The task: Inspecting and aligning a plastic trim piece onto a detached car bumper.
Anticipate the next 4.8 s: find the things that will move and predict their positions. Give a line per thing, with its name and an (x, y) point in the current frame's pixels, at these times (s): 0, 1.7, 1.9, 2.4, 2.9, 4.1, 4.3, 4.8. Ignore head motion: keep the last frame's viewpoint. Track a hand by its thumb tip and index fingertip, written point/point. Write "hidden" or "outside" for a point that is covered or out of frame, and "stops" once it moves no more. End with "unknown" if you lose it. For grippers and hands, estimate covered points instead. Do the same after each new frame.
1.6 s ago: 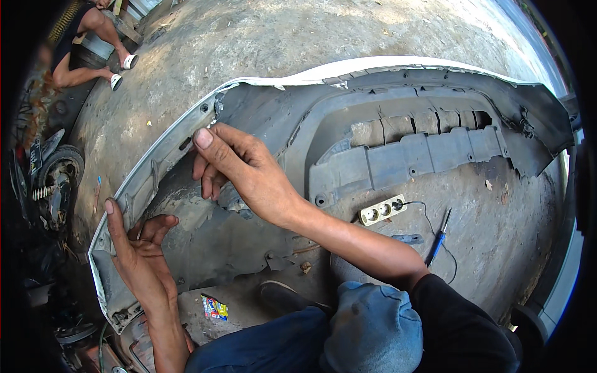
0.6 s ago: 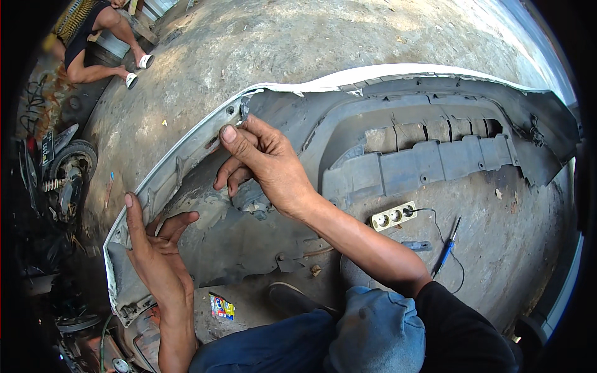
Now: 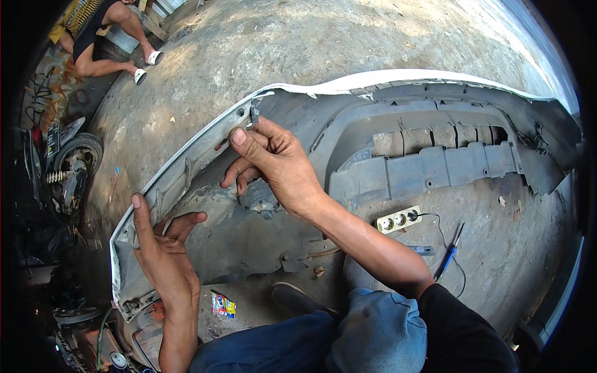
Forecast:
grey ribbed plastic trim bracket with a broken white tip: (188, 168) (274, 200) (280, 205) (284, 212) (248, 203) (189, 163) (177, 185) (181, 185)
white car bumper with grey inside: (325, 149) (286, 184) (286, 192) (278, 193) (276, 210) (262, 199) (232, 198) (240, 200)
left hand: (133, 201)/(160, 190) (136, 177)/(129, 157) (136, 177)/(129, 157) (125, 181)/(121, 158) (83, 184)/(90, 140) (115, 220)/(103, 174) (161, 246)/(122, 205) (159, 243)/(131, 213)
right hand: (237, 131)/(225, 139) (284, 147)/(285, 161) (290, 158)/(287, 166) (292, 171)/(295, 183) (285, 155)/(271, 157) (248, 113)/(230, 120) (250, 119)/(236, 124) (248, 118)/(239, 125)

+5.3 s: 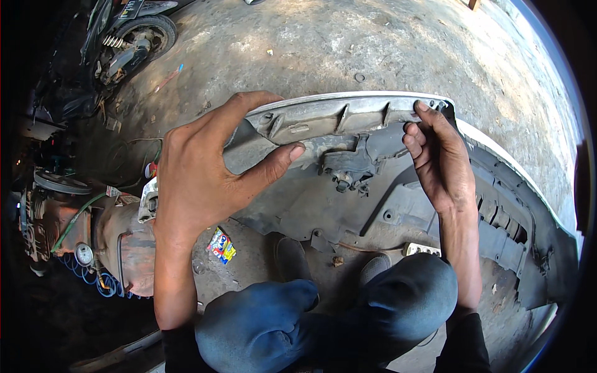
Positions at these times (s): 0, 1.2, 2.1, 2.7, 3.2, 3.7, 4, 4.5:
grey ribbed plastic trim bracket with a broken white tip: (350, 116) (368, 120) (368, 122) (371, 122) (376, 119) (377, 120) (380, 121) (384, 117)
white car bumper with grey inside: (401, 173) (462, 152) (462, 143) (465, 149) (467, 146) (466, 146) (465, 147) (470, 146)
left hand: (288, 150)/(272, 102) (331, 161)/(313, 108) (335, 160)/(310, 103) (337, 157)/(310, 102) (339, 154)/(333, 94) (292, 154)/(347, 110) (290, 157)/(352, 111) (291, 149)/(354, 106)
right hand: (430, 111)/(414, 106) (424, 109)/(410, 111) (422, 112)/(399, 118) (419, 109)/(399, 119) (427, 104)/(403, 121) (432, 105)/(406, 124) (432, 106)/(409, 125) (443, 105)/(408, 126)

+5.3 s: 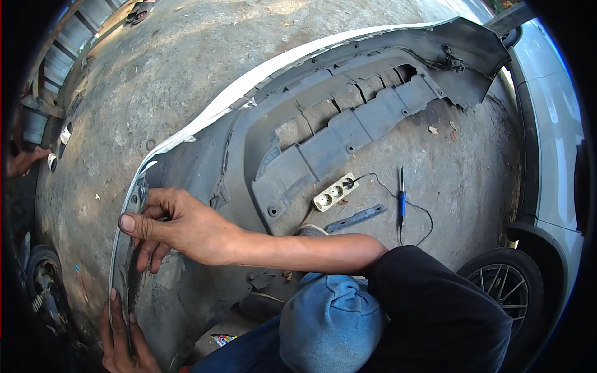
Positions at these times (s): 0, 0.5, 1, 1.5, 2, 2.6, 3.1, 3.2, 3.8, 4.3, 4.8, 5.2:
grey ribbed plastic trim bracket with a broken white tip: (125, 256) (136, 253) (140, 251) (134, 252) (134, 251) (135, 254) (138, 254) (138, 254) (141, 258) (150, 261) (143, 258) (149, 262)
white car bumper with grey inside: (250, 149) (214, 154) (210, 161) (199, 180) (196, 182) (188, 162) (194, 151) (194, 150) (186, 140) (188, 137) (182, 130) (197, 131)
left hand: (126, 320)/(119, 299) (138, 330)/(115, 293) (137, 332)/(118, 295) (138, 335)/(118, 297) (142, 336)/(119, 297) (140, 335)/(122, 301) (131, 329)/(126, 305) (131, 328)/(127, 305) (137, 328)/(130, 303) (157, 336)/(139, 305) (137, 326)/(136, 305) (151, 337)/(137, 306)
right hand: (124, 220)/(135, 233) (172, 192)/(166, 191) (168, 169)/(163, 147) (176, 167)/(159, 161) (170, 164)/(161, 153) (165, 169)/(162, 154) (173, 180)/(179, 195) (165, 181)/(167, 203) (163, 177)/(163, 185) (164, 178)/(165, 193) (164, 179)/(166, 190) (168, 179)/(169, 194)

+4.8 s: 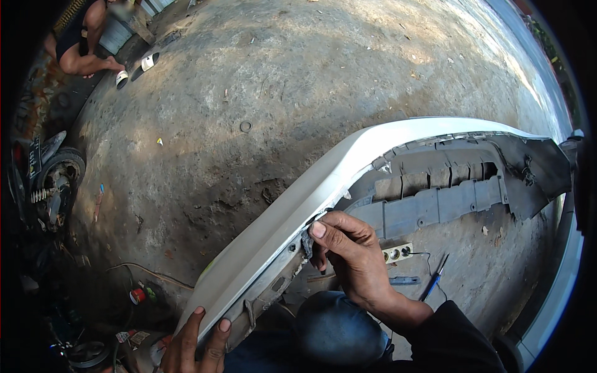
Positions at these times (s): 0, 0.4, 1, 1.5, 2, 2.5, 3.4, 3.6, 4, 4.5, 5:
grey ribbed plastic trim bracket with a broken white tip: (262, 291) (260, 291) (263, 290) (264, 289) (264, 290) (265, 290) (264, 297) (264, 298) (261, 298) (252, 309) (245, 304)
white car bumper with grey inside: (354, 191) (358, 190) (359, 197) (355, 199) (352, 208) (327, 222) (308, 238) (307, 238) (302, 242) (299, 257) (309, 281)
left hand: (214, 339)/(226, 324) (212, 342)/(223, 321) (214, 336)/(223, 323) (215, 337)/(226, 323) (215, 336)/(226, 322) (219, 339)/(226, 318) (222, 336)/(232, 319) (224, 336)/(234, 319) (228, 337)/(227, 319) (228, 335)/(202, 309) (210, 335)/(195, 306)
right hand: (318, 228)/(308, 234) (320, 229)/(307, 236) (329, 222)/(325, 237) (331, 222)/(327, 239) (320, 246)/(305, 254) (300, 275)/(292, 277) (271, 289)/(265, 279) (272, 285)/(265, 278) (270, 285)/(264, 277) (268, 282)/(260, 270) (267, 275)/(255, 274)

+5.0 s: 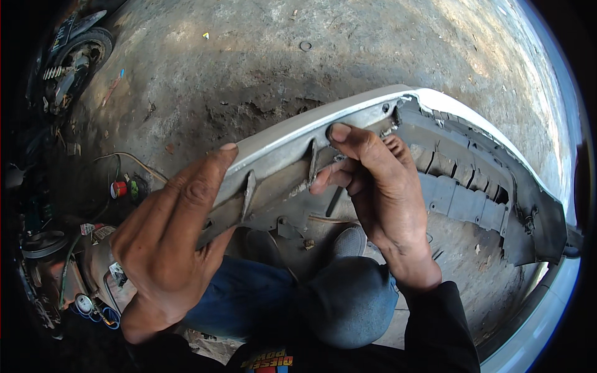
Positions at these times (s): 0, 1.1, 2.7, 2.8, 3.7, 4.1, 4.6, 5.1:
grey ribbed plastic trim bracket with a broken white tip: (298, 166) (320, 155) (232, 192) (232, 192) (236, 186) (236, 187) (232, 139) (258, 109)
white car bumper with grey inside: (406, 149) (414, 160) (314, 203) (312, 204) (308, 209) (307, 210) (295, 211) (292, 192)
left hand: (211, 216)/(226, 146) (263, 192)/(229, 134) (181, 219)/(168, 173) (179, 220)/(167, 173) (176, 217)/(162, 167) (178, 210)/(162, 165) (149, 179)/(147, 135) (145, 150)/(139, 109)
right hand: (353, 130)/(323, 135) (343, 120)/(311, 132) (370, 120)/(334, 116) (371, 119)/(334, 116) (373, 116)/(334, 107) (371, 118)/(335, 109) (369, 89)/(331, 77) (352, 69)/(318, 58)

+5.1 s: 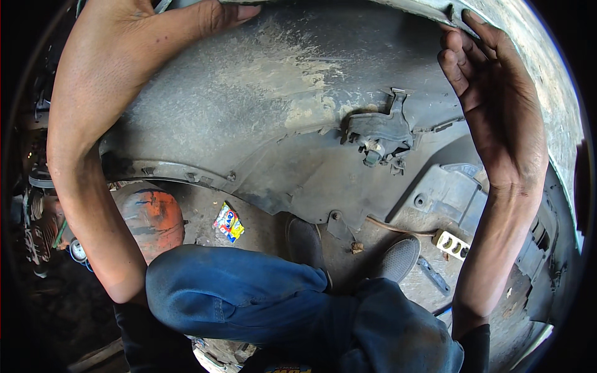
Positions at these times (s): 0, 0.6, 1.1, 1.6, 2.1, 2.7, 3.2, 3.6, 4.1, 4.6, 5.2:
grey ribbed plastic trim bracket with a broken white tip: (424, 7) (429, 11) (384, 5) (409, 7) (513, 281) (459, 325) stops
grey ribbed plastic trim bracket: (434, 276) (434, 276) (434, 276) (434, 276) (434, 276) (434, 276) (434, 276) (426, 283) (456, 261) (479, 232) (481, 197)
white car bumper with grey inside: (420, 154) (422, 156) (422, 156) (426, 158) (478, 145) (465, 146) (453, 147) (456, 148) stops
left hand: (210, 34)/outside (236, 84)/(247, 16) (209, 37)/outside (209, 50)/(239, 6) (230, 28)/(204, 8) (285, 6)/outside (181, 32)/outside (201, 34)/(189, 6) (423, 289)/(482, 217) (426, 246)/(426, 219) (401, 203)/(415, 176)
right hand: (496, 31)/(453, 12) (497, 36)/(460, 22) (501, 49)/(461, 27) (501, 57)/(466, 39) (499, 251)/(490, 242) (453, 326)/(456, 328) (435, 298)/(448, 290) (429, 295)/(439, 289) (469, 277)/(483, 281) (492, 238)/(508, 244) (502, 222)/(498, 190)

